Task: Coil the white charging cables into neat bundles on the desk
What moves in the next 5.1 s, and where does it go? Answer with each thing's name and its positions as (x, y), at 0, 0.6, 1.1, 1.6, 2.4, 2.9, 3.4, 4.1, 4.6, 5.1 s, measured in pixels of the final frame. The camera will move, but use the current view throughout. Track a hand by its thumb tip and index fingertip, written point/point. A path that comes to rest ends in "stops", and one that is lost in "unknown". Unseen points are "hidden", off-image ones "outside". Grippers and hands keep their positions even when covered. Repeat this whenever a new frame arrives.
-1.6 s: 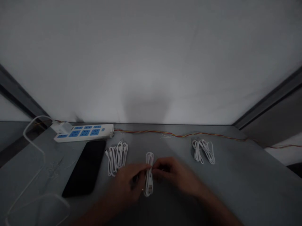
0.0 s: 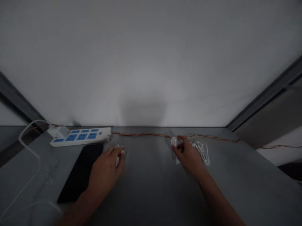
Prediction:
white charging cable: (176, 149) (190, 154) stops
white charging cable: (119, 156) (141, 165) (146, 168) (145, 169) (144, 167) (146, 160) (142, 165) stops
left hand: (123, 154)/(125, 150) (137, 169)/(138, 160) (143, 178)/(145, 167) (144, 175)/(143, 165) (142, 170)/(144, 169) (137, 163)/(136, 166) (142, 169)/(142, 168) (141, 164)/(133, 170) (138, 161)/(125, 171) (135, 158)/(127, 166)
right hand: (173, 145)/(175, 138) (163, 150)/(163, 146) (149, 169)/(147, 155) (149, 165)/(144, 159) (149, 165)/(149, 153) (156, 156)/(155, 145) (147, 165)/(150, 163) (144, 168)/(149, 163) (145, 171)/(141, 168) (155, 161)/(154, 162)

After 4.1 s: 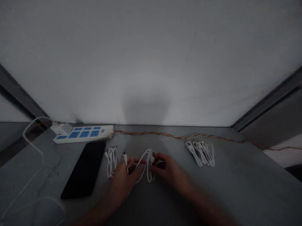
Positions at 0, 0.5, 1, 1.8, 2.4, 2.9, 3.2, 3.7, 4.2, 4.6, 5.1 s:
white charging cable: (144, 165) (144, 165) (146, 164) (147, 162) (148, 160) (150, 158) (149, 156) (150, 157) (148, 158) (148, 158) (149, 162)
left hand: (144, 163)/(136, 169) (141, 159)/(128, 169) (138, 157)/(130, 165) (134, 158)/(139, 156) (133, 155)/(137, 156) (141, 164)/(142, 164) (143, 168)/(145, 168) (148, 170)/(148, 160) (145, 167)/(142, 168) (147, 167)/(141, 170) (138, 155)/(140, 153)
right hand: (147, 166)/(151, 162) (148, 170)/(144, 166) (158, 160)/(157, 161) (160, 159)/(156, 151) (162, 149)/(165, 159) (157, 152)/(153, 159) (150, 167)/(151, 159) (148, 165)/(151, 160) (147, 164)/(145, 165) (148, 163)/(148, 164) (156, 162)/(156, 160)

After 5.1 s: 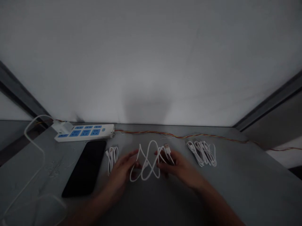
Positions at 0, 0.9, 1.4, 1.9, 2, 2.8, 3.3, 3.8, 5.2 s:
white charging cable: (150, 161) (157, 167) (151, 172) (153, 170) (151, 164) (151, 152) (152, 152) (151, 151) (152, 155)
left hand: (138, 154)/(140, 152) (147, 167)/(145, 166) (138, 159)/(137, 146) (143, 161)/(147, 158) (138, 157)/(143, 154) (136, 158)/(141, 157) (137, 158)/(141, 155) (136, 158)/(140, 156) (134, 154)/(136, 151)
right hand: (157, 161)/(156, 159) (165, 150)/(164, 154) (150, 162)/(155, 173) (157, 156)/(152, 161) (160, 155)/(155, 156) (163, 158)/(157, 155) (163, 158)/(157, 156) (163, 158)/(159, 156) (169, 146)/(168, 151)

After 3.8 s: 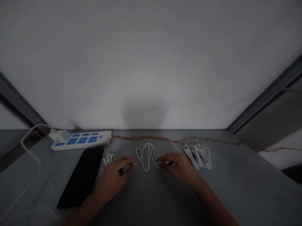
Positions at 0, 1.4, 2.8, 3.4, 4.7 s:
white charging cable: (148, 157) (149, 161) (147, 145) (145, 166) (145, 174)
left hand: (133, 164)/(137, 162) (131, 160)/(133, 157) (99, 145)/(104, 149) (107, 144)/(106, 154) (134, 167)/(134, 166)
right hand: (159, 163)/(155, 162) (164, 151)/(164, 156) (184, 141)/(184, 145) (179, 139)/(178, 140) (160, 183)/(156, 167)

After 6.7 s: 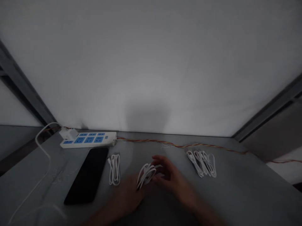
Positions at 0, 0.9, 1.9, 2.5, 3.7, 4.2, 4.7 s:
white charging cable: (147, 175) (152, 185) (158, 184) (155, 180) hidden (147, 166) (148, 171)
white twist tie: hidden hidden hidden (168, 146) (167, 146) (162, 157) (153, 173)
left hand: (152, 182)/(158, 174) (153, 192)/(158, 189) (152, 178)/(151, 194) (155, 182)/(150, 196) unknown
right hand: (151, 179)/(151, 159) (149, 180)/(146, 186) (152, 185)/(150, 180) (151, 175)/(153, 182) (166, 148)/(164, 149) (150, 158)/(148, 161) (146, 173)/(144, 175)

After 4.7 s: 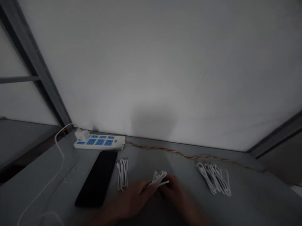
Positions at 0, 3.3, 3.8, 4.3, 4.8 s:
white charging cable: (158, 180) (157, 174) stops
right hand: (155, 181)/(153, 183) (152, 177)/(149, 180) (157, 180)/(152, 177) (156, 179)/(155, 182) (157, 177)/(157, 179)

